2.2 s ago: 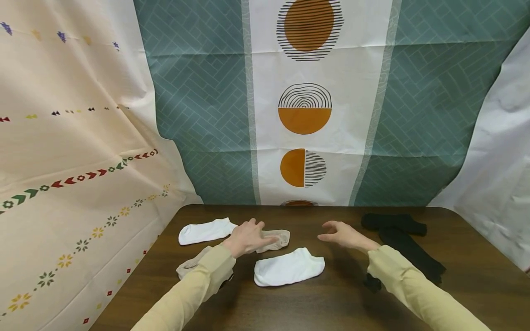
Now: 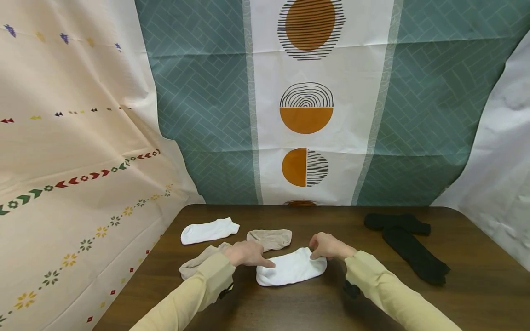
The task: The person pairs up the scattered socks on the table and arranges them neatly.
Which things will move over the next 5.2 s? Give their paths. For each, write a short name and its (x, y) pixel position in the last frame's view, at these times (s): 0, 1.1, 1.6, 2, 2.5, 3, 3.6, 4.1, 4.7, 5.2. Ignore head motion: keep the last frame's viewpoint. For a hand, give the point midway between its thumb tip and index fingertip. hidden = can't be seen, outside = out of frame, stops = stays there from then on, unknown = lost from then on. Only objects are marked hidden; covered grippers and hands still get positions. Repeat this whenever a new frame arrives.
white ankle sock: (291, 268) (291, 268) (292, 267) (294, 264) (301, 260) (309, 258) (317, 257) (322, 257) (329, 256) (333, 257)
left hand: (264, 263) (262, 273) (259, 267) (260, 261) (266, 255) (274, 252) (282, 249) (289, 248) (296, 248) (298, 248)
right hand: (309, 254) (309, 257) (309, 257) (312, 255) (320, 252) (328, 252) (336, 252) (343, 253) (349, 253) (353, 254)

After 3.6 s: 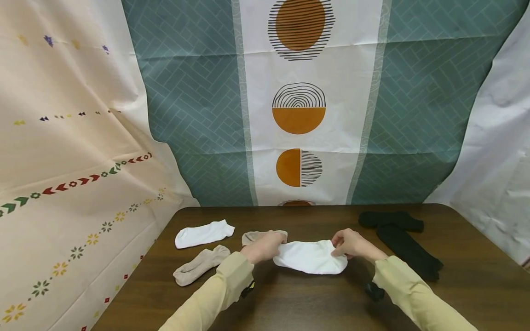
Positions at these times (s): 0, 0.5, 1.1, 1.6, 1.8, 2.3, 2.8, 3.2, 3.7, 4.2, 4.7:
white ankle sock: (311, 257) (316, 257) (323, 257) stops
left hand: (277, 250) (284, 249) (291, 249) (293, 249) (293, 250) (292, 253) (292, 254) (291, 252) (278, 249) (255, 239) (231, 236)
right hand: (331, 252) (338, 252) (344, 253) (348, 254) (347, 254) (347, 256) (347, 256) (345, 253) (336, 248) (321, 240) (302, 235)

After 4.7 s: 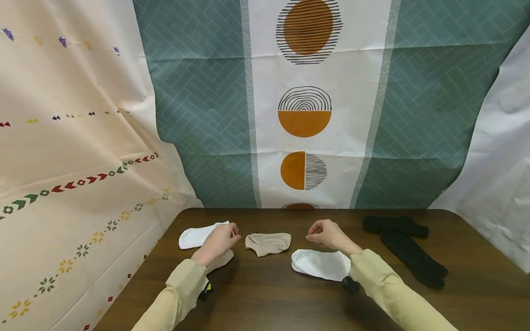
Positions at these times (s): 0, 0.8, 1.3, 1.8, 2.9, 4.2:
white ankle sock: (201, 235) (201, 235) (201, 235) (201, 235) (215, 232) (212, 231)
left hand: (236, 237) (208, 237) (193, 239) (186, 240) (192, 245) (190, 252)
right hand: (306, 238) (272, 237) (255, 240) (240, 243) (228, 248) (222, 243)

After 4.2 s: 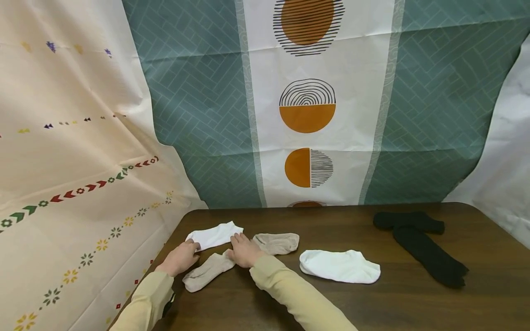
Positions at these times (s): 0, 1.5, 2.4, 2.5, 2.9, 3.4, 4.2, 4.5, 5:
white ankle sock: (214, 236) (212, 244) (214, 244) (214, 244) (213, 246) (214, 247) (215, 244) (217, 240) (223, 239)
left hand: (195, 256) (180, 246) (184, 250) (184, 251) (183, 251) (183, 249) (185, 240) (186, 237) (192, 236)
right hand: (227, 246) (234, 239) (238, 241) (237, 240) (233, 239) (234, 242) (235, 237) (237, 235) (242, 233)

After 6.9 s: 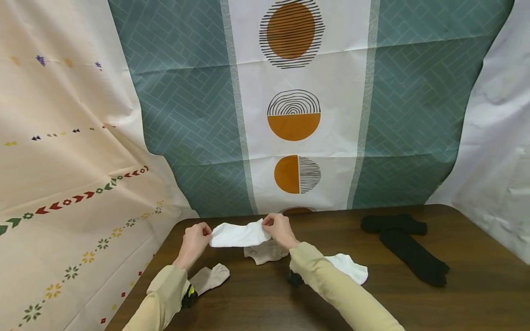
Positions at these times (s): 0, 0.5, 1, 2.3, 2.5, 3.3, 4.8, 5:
white ankle sock: (240, 235) (248, 232) (254, 231) (272, 232) (275, 233) (282, 237) (300, 245) (304, 247)
left hand: (207, 235) (215, 234) (220, 232) (238, 233) (242, 234) (248, 237) (265, 244) (268, 245)
right hand: (260, 226) (269, 224) (275, 223) (295, 225) (298, 226) (305, 229) (324, 238) (327, 240)

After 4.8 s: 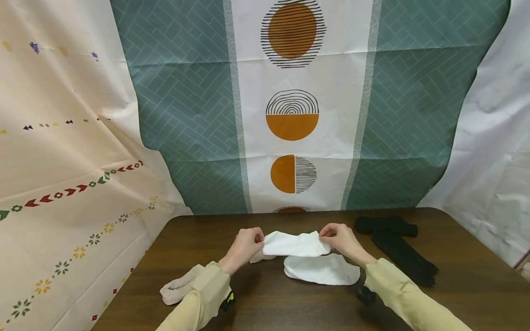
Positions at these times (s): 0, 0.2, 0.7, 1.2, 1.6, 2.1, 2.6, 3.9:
white ankle sock: (296, 245) (299, 246) (308, 250) (317, 254) (321, 259) (323, 263) (323, 266) (324, 268)
left hand: (260, 242) (263, 244) (272, 249) (280, 253) (283, 256) (285, 258) (286, 261) (303, 272)
right hand: (319, 238) (322, 240) (330, 242) (340, 245) (343, 251) (345, 256) (347, 261) (339, 267)

